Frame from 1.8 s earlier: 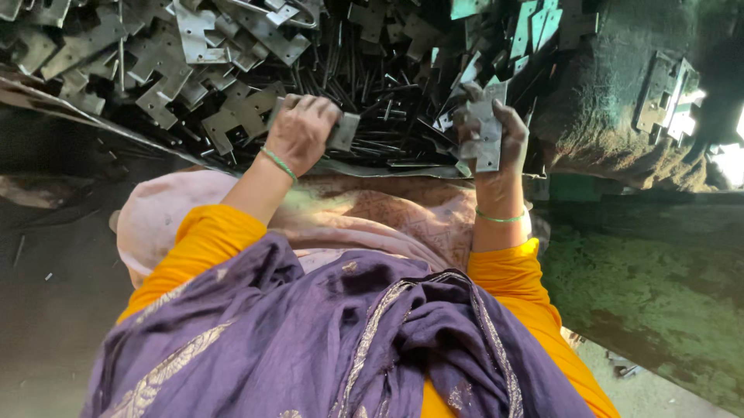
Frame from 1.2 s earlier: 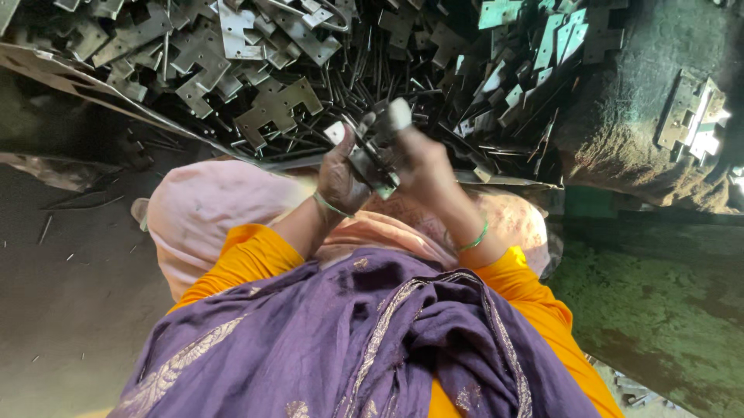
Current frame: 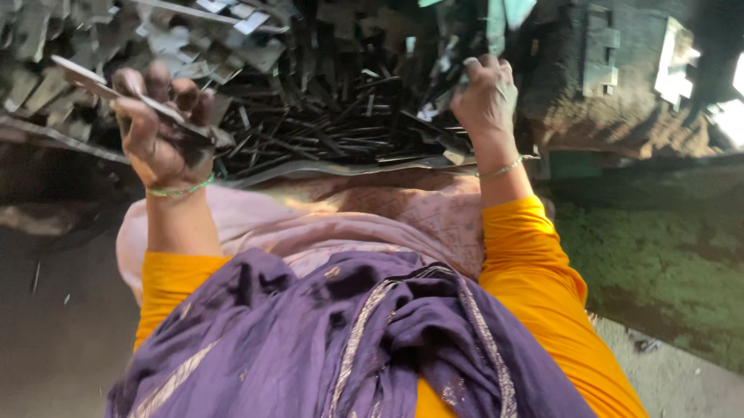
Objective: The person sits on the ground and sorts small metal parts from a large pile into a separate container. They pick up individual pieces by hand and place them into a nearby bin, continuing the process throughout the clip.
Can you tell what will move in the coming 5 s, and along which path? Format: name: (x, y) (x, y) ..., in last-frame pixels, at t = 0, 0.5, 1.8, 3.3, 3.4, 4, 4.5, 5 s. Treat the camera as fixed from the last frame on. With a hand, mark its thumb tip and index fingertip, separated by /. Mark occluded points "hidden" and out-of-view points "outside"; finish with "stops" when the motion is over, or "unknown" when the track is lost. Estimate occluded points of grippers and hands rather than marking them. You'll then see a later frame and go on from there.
steel hinge leaf: (134, 102) (294, 138) (361, 122) (578, 51) (578, 51) hidden hidden hidden
steel hinge leaf: hidden (394, 107) (375, 118) (593, 52) (593, 52) hidden hidden hidden
steel hinge leaf: hidden hidden hidden (297, 144) (296, 146) (244, 163) (379, 101) (608, 29)
steel hinge leaf: hidden hidden hidden (362, 141) (370, 129) (326, 123) (388, 98) (629, 29)
left hand: (157, 98)/(139, 80) (297, 138)/(304, 135) (207, 116)/(166, 100) (311, 140)/(314, 137) (311, 142)/(314, 138) (271, 128)/(279, 108) (259, 126)/(216, 81) (144, 130)/(129, 119)
right hand: (459, 81)/(464, 59) (420, 98)/(425, 69) (398, 139)/(379, 106) (393, 145)/(378, 120) (401, 138)/(398, 112) (364, 144)/(361, 112) (428, 114)/(425, 80) (591, 52)/(603, 21)

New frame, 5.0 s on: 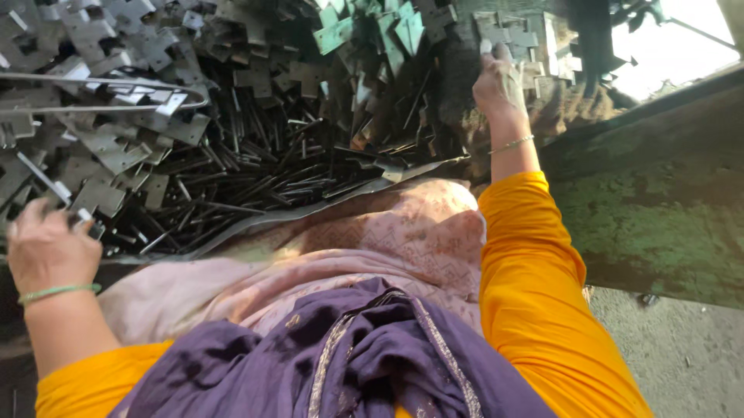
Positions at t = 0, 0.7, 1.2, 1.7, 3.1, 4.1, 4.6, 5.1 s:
steel hinge leaf: (488, 41) (456, 78) (456, 78) (456, 78) hidden hidden hidden hidden
steel hinge leaf: (502, 38) (468, 75) (468, 75) (468, 75) hidden hidden hidden hidden
steel hinge leaf: hidden (98, 166) (195, 187) (188, 214) (481, 67) stops
steel hinge leaf: hidden hidden (301, 180) (327, 158) (494, 65) stops
steel hinge leaf: hidden hidden hidden hidden (124, 190) (228, 197) (192, 206) (259, 181)
steel hinge leaf: hidden hidden hidden hidden hidden (321, 161) (297, 176) (271, 170)
left hand: (85, 226)/(67, 220) (150, 172)/(140, 164) (198, 187)/(196, 174) (186, 206)/(186, 187) (132, 205)/(115, 199) (228, 205)/(233, 200) (191, 188)/(203, 172) (235, 200)/(237, 184)
right hand: (487, 58)/(489, 30) (350, 117)/(358, 110) (330, 167)/(306, 135) (325, 142)/(329, 111) (369, 88)/(387, 81) (324, 142)/(320, 127) (306, 179)/(284, 163) (295, 192)/(275, 169)

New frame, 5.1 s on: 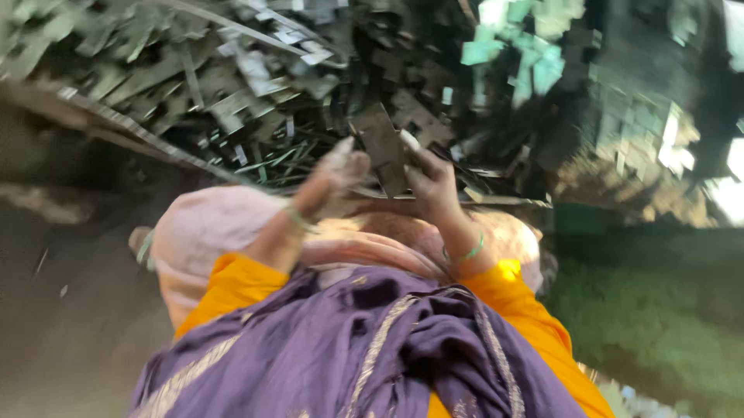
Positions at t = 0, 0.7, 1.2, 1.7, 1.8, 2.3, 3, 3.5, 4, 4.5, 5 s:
steel hinge leaf: (373, 151) (518, 140) (476, 132) (467, 129) (465, 128) (589, 120) (600, 128) stops
steel hinge leaf: (388, 146) (533, 145) (492, 135) (483, 132) (481, 131) (604, 124) (616, 132) stops
steel hinge leaf: hidden (229, 120) (289, 147) (209, 102) (208, 122) (305, 154) (318, 150) (329, 157) (279, 159) (339, 198) (381, 186)
steel hinge leaf: hidden hidden hidden hidden hidden hidden hidden (487, 111) (395, 164) (349, 205) (391, 180)
left hand: (349, 159)/(352, 147) (231, 134)/(197, 108) (271, 153)/(270, 148) (234, 130)/(234, 122) (233, 130)/(233, 120) (299, 155)/(311, 142) (320, 159)/(309, 144) (329, 169)/(325, 152) (288, 142)/(293, 138) (320, 166)/(338, 167) (353, 168)/(348, 144)
right hand: (400, 172)/(393, 147) (525, 158)/(550, 138) (481, 155)/(502, 133) (472, 152)/(487, 134) (472, 151)/(487, 133) (579, 132)/(602, 112) (557, 80)/(574, 45) (489, 118)/(499, 104) (414, 167)/(411, 154) (360, 220)/(342, 193) (392, 210)/(395, 184)

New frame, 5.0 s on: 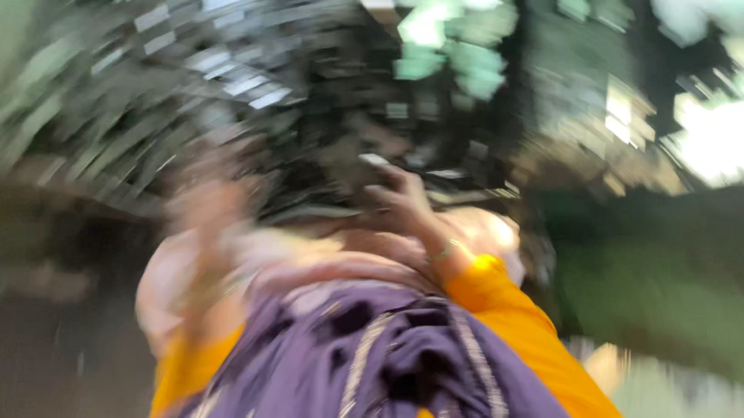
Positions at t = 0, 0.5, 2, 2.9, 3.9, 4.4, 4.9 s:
steel hinge leaf: (355, 180) (380, 153) (397, 155) (409, 201) (435, 122) (528, 14) (561, 38)
steel hinge leaf: (363, 172) (392, 147) (407, 151) (420, 191) (446, 117) (541, 14) (573, 41)
left hand: (323, 170)/(314, 148) (356, 172)/(342, 148) (330, 170)/(322, 145) (335, 160)/(334, 139) (252, 115)/(246, 105) (247, 121)/(239, 104) (270, 119)/(267, 113)
right hand: (370, 200)/(368, 175) (378, 168)/(379, 136) (388, 169)/(390, 139) (394, 204)/(392, 170) (436, 133)/(429, 116) (523, 33)/(530, 2) (416, 113)/(415, 89)

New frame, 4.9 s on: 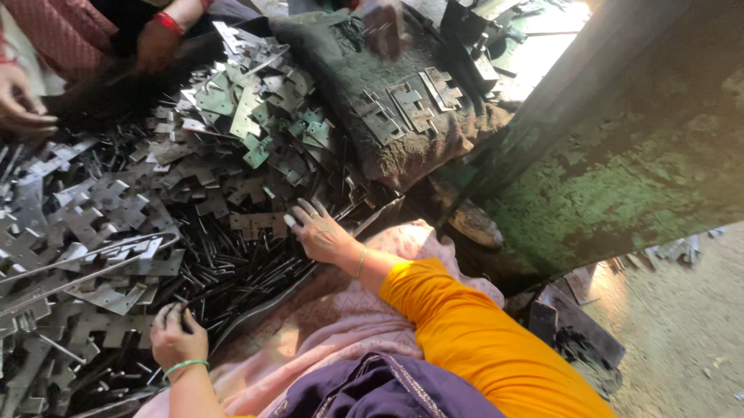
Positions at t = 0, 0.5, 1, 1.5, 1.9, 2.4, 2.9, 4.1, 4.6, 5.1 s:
left hand: (185, 309)/(180, 306) (186, 317)/(176, 315) (187, 319)/(179, 313) (186, 320)/(181, 313) (187, 320)/(184, 318) (188, 320)/(185, 317) (193, 320)/(189, 318) (190, 323)/(185, 320) (185, 327)/(180, 324) (118, 376)/(81, 386)
right hand: (302, 232)/(288, 216) (289, 256)/(275, 245) (290, 257)/(287, 253) (291, 266)/(277, 253) (287, 262)/(286, 257) (285, 261)/(282, 256) (283, 264)/(281, 257) (280, 265)/(279, 259) (278, 268)/(271, 263) (289, 270)/(278, 266)

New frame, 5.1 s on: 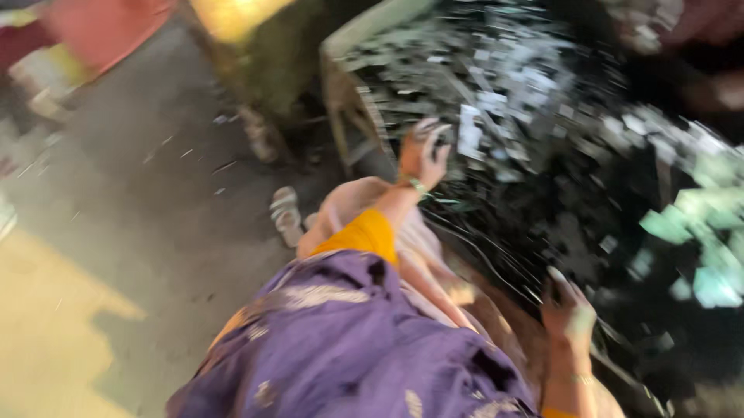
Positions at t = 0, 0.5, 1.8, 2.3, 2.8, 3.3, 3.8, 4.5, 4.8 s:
thin steel hinge pin: hidden (430, 106) (431, 102) (427, 101) (426, 101) (427, 100) (426, 98) (423, 98) (414, 87)
left hand: (446, 146)/(447, 125) (434, 139)/(439, 121) (430, 138)/(435, 124) (426, 137)/(431, 123) (425, 137)/(430, 122) (426, 135)/(431, 122) (425, 134)/(430, 122) (421, 133)/(426, 120) (420, 127)/(420, 113)
right hand: (550, 277)/(552, 266) (529, 250)/(529, 242) (540, 247)/(540, 240) (539, 246)/(539, 239) (541, 245)/(541, 237) (542, 245)/(541, 237) (540, 245)/(540, 237) (531, 239)/(530, 230) (511, 245)/(512, 233)

